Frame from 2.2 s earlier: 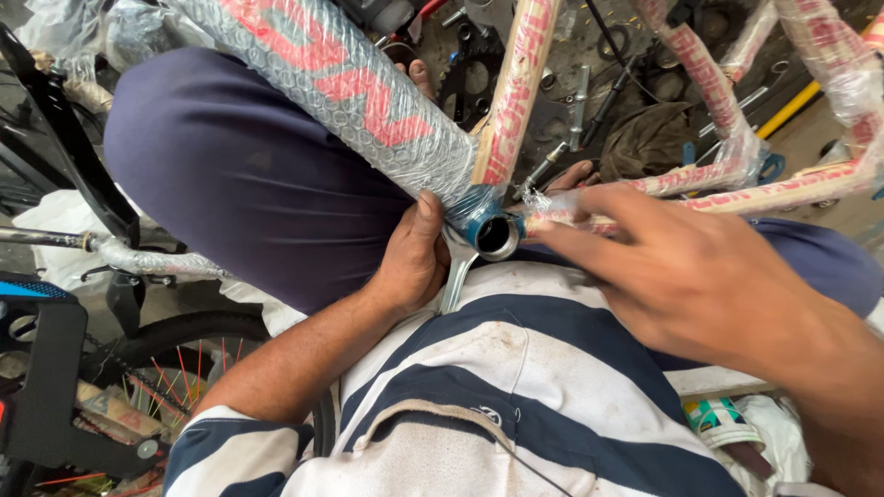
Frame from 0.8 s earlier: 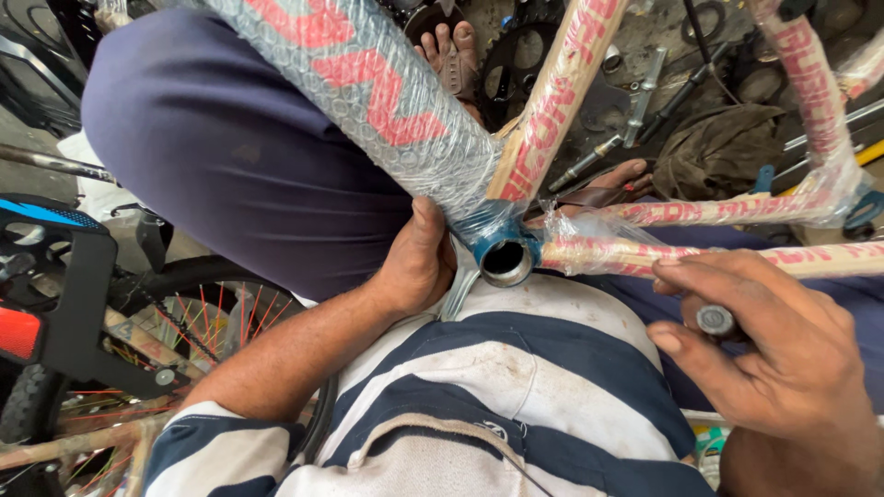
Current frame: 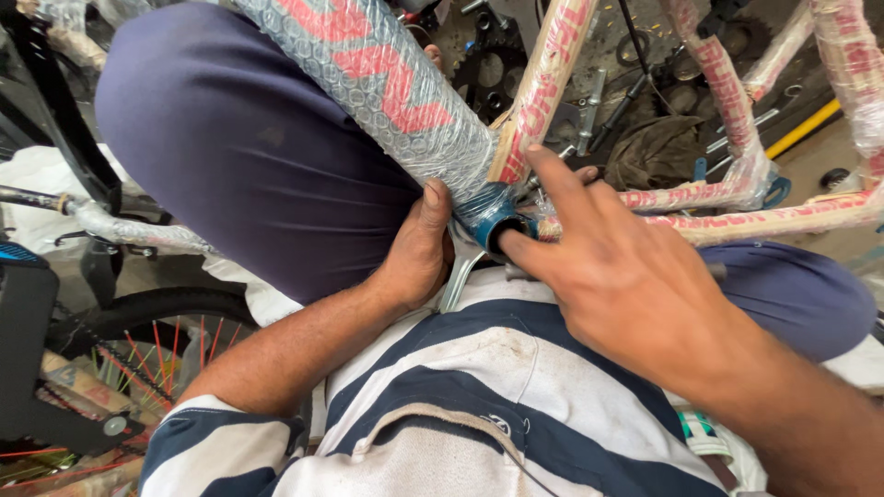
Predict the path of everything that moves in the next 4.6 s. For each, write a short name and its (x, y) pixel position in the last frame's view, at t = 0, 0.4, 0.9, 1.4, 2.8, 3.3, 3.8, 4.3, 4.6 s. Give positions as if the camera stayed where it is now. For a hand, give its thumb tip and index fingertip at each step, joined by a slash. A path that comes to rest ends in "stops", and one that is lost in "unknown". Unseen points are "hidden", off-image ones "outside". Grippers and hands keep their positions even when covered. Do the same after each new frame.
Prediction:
plastic-wrapped bicycle frame: (543, 86) (545, 81) (551, 81) (554, 70) (545, 94) (539, 99) (546, 91) stops
black bottom bracket spindle: (698, 273) (682, 263) (679, 265) (676, 260) (767, 271) (766, 287) (791, 341) (580, 277) (553, 266)
left hand: (424, 190)/(478, 169) (431, 186)/(492, 174) (430, 194)/(483, 182) (430, 188)/(483, 170) (422, 196)/(458, 184) (390, 189)/(439, 168) (408, 181)/(449, 156) (390, 172)/(437, 133) (392, 169)/(435, 134)
right hand: (566, 272)/(516, 244) (538, 255)/(537, 254) (543, 260)/(541, 264) (539, 259)/(544, 262) (701, 266)/(720, 231) (791, 297)/(749, 269) (798, 354)/(831, 312) (567, 300)/(615, 267) (529, 287)/(569, 254)

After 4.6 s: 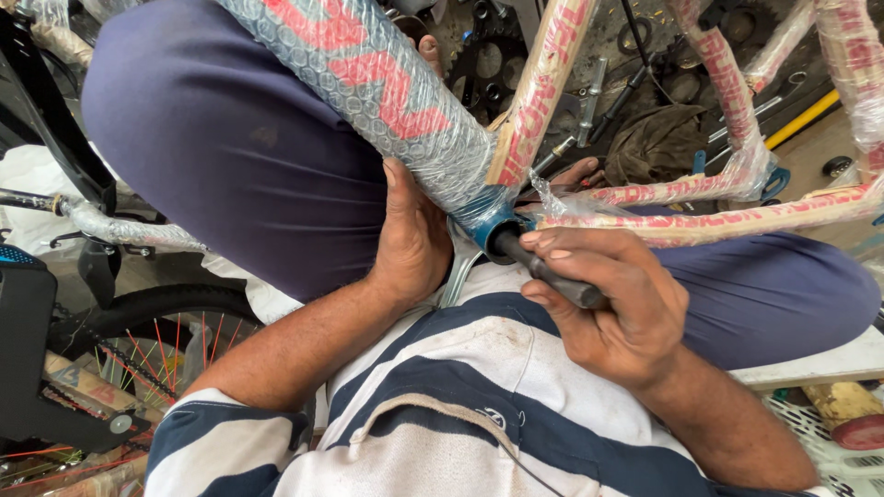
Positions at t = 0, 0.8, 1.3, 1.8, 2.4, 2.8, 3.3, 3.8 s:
plastic-wrapped bicycle frame: (543, 86) (542, 76) outside stops
black bottom bracket spindle: (547, 266) (518, 242) stops
silver bottom bracket spanner: (459, 271) (457, 271) (469, 253) stops
left hand: (387, 168)/(428, 126) (395, 163)/(437, 117) (315, 247)/(389, 234) (601, 453)/(647, 335) (278, 95)/(320, 76) (298, 96)/(341, 78) (284, 90)/(329, 61) (274, 90)/(324, 55)
right hand: (524, 286)/(563, 256) (533, 281)/(569, 216) (607, 311)/(626, 251) (645, 238)/(588, 235) (724, 224)/(726, 219) (745, 195)/(757, 192) (763, 191)/(777, 188) (765, 188)/(783, 189)

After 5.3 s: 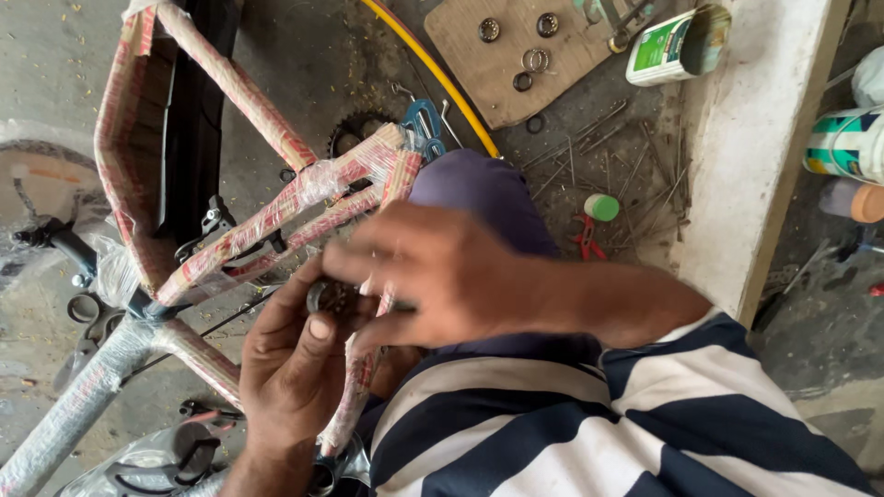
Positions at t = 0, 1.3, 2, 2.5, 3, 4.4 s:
dark metal bearing cup: (327, 297) (294, 337) (338, 296) (347, 305) (382, 325) (372, 393)
left hand: (322, 319)/(319, 256) (264, 379)/(256, 323) (303, 372)/(268, 335) (299, 399)/(266, 360) outside/(205, 494) outside
right hand: (373, 321)/(358, 248) (474, 83)/(478, 77) (307, 338)/(294, 332) (320, 322)/(304, 304) (327, 413)/(281, 405) (337, 485)/(301, 494)

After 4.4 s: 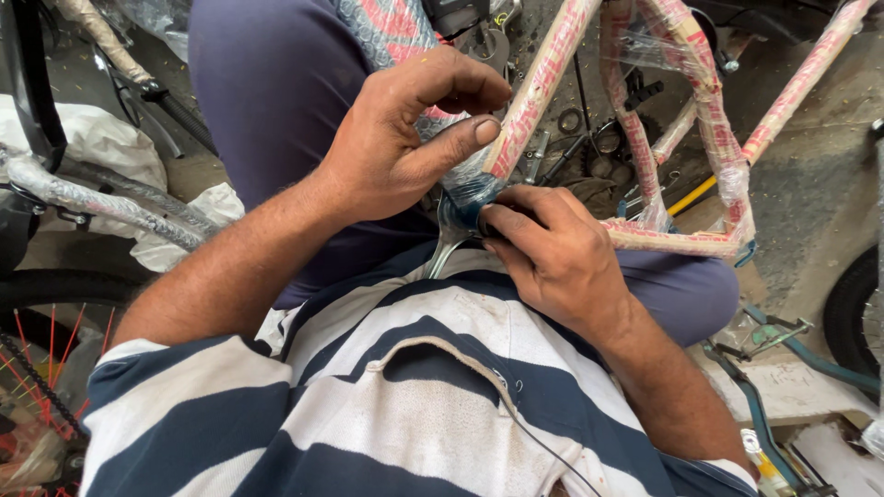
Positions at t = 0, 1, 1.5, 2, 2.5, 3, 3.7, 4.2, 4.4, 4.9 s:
plastic-wrapped bicycle frame: (546, 76) (544, 73) (529, 83) (523, 81) (524, 73) (518, 75) (513, 78) stops
dark metal bearing cup: (486, 221) (490, 218) (473, 240) (476, 230) (483, 220) (460, 229) (463, 227) (471, 218) (462, 226) (466, 227)
left hand: (495, 130)/(499, 101) (459, 134)/(471, 123) (417, 157)/(466, 136) (424, 150)/(451, 139) (436, 162)/(461, 135) (412, 181)/(456, 141) (406, 189)/(450, 143) stops
right hand: (490, 244)/(488, 210) (482, 246)/(495, 205) (483, 263)/(462, 232) (468, 248)/(477, 210) (467, 239)/(489, 198) (452, 253)/(464, 213) (455, 252)/(471, 207) (453, 245)/(488, 216) (462, 255)/(462, 217) (445, 262)/(481, 200)

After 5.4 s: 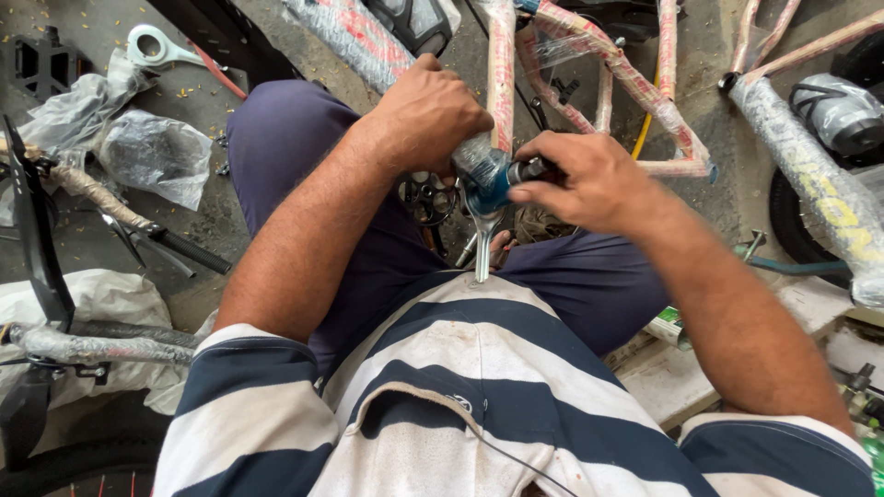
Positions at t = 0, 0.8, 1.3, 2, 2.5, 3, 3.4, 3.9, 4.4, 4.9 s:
left hand: (445, 189)/(470, 134) (444, 188)/(467, 137) (450, 185)/(468, 137) (445, 190)/(466, 139) (444, 178)/(466, 139) (449, 165)/(470, 133) (452, 177)/(466, 136) (447, 184)/(464, 139) stops
right hand: (511, 199)/(524, 168) (512, 185)/(524, 166) (520, 210)/(510, 152) (512, 196)/(531, 160) (526, 209)/(511, 166) (533, 198)/(515, 163) (521, 195)/(514, 159) (519, 191)/(515, 162) (513, 192)/(520, 155) (536, 222)/(563, 124)

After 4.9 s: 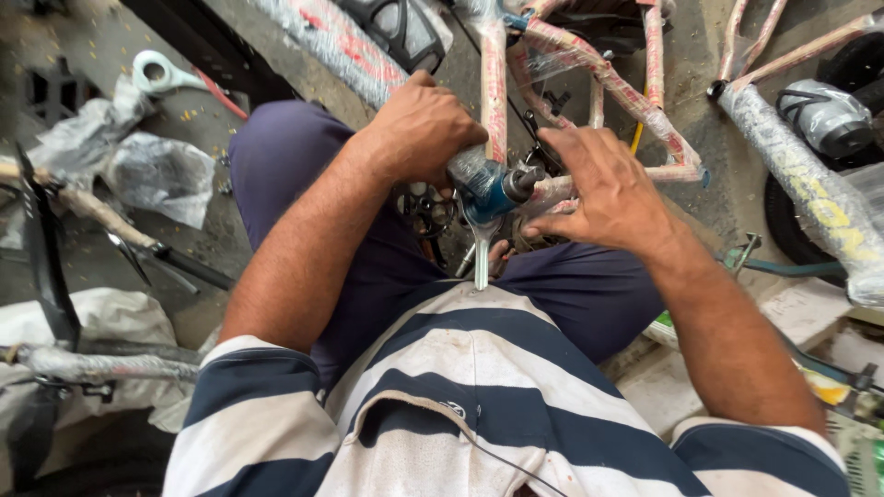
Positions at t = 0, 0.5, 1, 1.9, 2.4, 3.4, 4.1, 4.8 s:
plastic-wrapped bicycle frame: (493, 90) (546, 35) (576, 26) (553, 55) (542, 48) stops
dark metal bearing cup: (517, 185) (517, 185) (613, 88) (575, 102) (562, 105) hidden hidden (570, 104)
left hand: (445, 200)/(467, 148) (492, 135)/(532, 55) (515, 139)/(515, 48) (491, 156)/(482, 97) (497, 159)/(488, 100) stops
right hand: (529, 234)/(551, 140) (594, 158)/(619, 108) (597, 103)/(606, 89) (568, 120)/(560, 98) (554, 134)/(552, 106) (560, 124)/(580, 112) (551, 124)/(583, 110) (549, 126)/(585, 102)

